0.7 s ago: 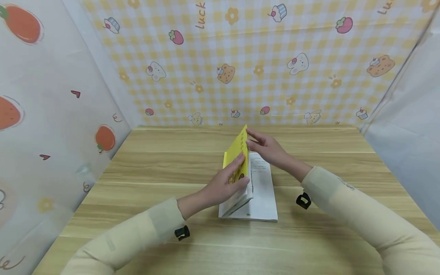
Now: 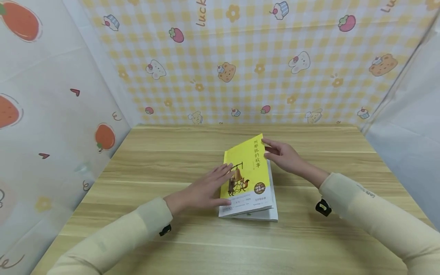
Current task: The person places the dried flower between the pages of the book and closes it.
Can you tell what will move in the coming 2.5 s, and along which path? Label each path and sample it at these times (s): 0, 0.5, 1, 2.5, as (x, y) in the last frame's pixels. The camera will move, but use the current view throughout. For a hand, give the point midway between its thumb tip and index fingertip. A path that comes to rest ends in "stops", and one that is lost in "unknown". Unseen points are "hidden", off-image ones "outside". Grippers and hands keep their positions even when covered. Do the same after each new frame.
right hand: (261, 146) (267, 159) (265, 170) unknown

